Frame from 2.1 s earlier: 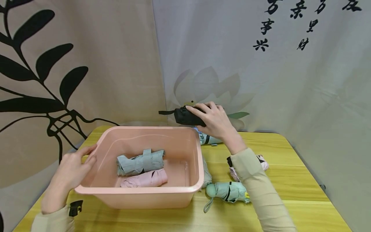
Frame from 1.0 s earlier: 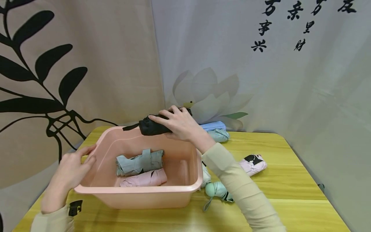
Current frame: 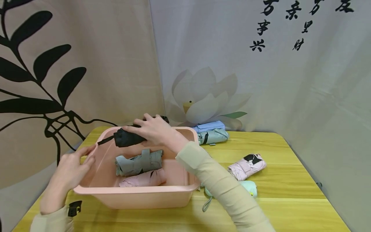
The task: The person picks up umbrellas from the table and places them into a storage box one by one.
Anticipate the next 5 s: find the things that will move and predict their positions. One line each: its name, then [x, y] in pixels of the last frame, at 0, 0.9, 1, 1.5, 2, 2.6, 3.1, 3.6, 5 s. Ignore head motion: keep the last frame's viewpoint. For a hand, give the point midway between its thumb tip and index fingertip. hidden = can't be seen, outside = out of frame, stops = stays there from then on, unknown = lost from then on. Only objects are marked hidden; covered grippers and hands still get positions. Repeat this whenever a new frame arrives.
black folded umbrella: [140, 131] [136, 148] [136, 150] [139, 156] [139, 167] stops
right hand: [129, 136] [124, 154] [125, 155] [128, 160] [125, 159] [131, 148] [144, 134] [172, 129] [236, 166]

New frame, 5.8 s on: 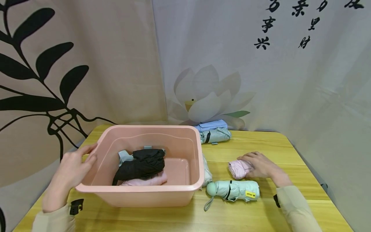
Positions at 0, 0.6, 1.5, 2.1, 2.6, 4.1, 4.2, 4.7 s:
pink folded umbrella with black strap: [248, 167] [246, 165] [242, 160] [240, 154] [236, 149] [221, 132] [218, 131] [207, 127]
right hand: [239, 166] [236, 164] [232, 159] [231, 154] [227, 149] [213, 133] [210, 132] [200, 127]

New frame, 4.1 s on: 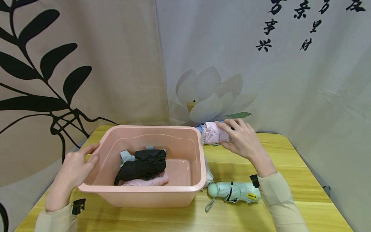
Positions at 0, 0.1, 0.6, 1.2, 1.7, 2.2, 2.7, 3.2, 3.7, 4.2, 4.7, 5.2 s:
pink folded umbrella with black strap: [223, 133] [221, 132] [210, 127] [194, 121] [180, 122] [167, 123] [154, 123] [144, 128] [142, 134] [142, 139] [140, 149] [146, 152]
right hand: [214, 134] [212, 133] [202, 128] [186, 122] [172, 123] [159, 125] [147, 125] [135, 132] [132, 138] [132, 143] [130, 152] [130, 145]

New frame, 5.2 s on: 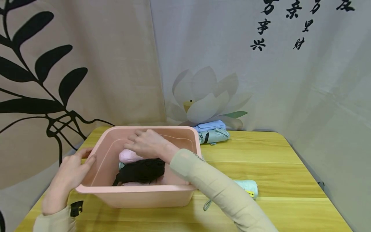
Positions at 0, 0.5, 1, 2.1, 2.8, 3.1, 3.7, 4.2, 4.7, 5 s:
right hand: [127, 145] [133, 138] [143, 129] [202, 149] [213, 176] [214, 183] [216, 191] stops

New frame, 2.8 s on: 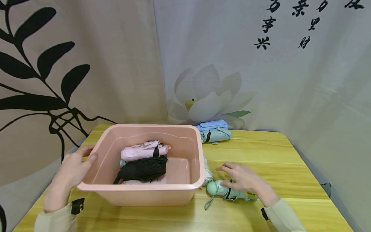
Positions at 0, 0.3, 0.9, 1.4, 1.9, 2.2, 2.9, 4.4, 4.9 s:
mint green umbrella with round handle: [233, 189] [233, 189] [233, 190] [234, 190] [234, 188] [234, 187] [236, 182] [240, 166] [241, 159]
right hand: [214, 176] [215, 183] [217, 191] [218, 189] [218, 189] [218, 188] [219, 185] [223, 165] [225, 159]

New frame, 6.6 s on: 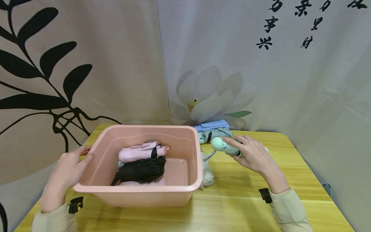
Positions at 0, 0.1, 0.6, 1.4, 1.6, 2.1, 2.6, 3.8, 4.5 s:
mint green umbrella with round handle: [240, 149] [239, 147] [227, 138] [193, 125] [184, 124] [160, 126] [144, 129] [137, 147] [138, 150]
right hand: [224, 148] [222, 146] [211, 138] [175, 127] [166, 126] [142, 131] [127, 133] [120, 150] [122, 153]

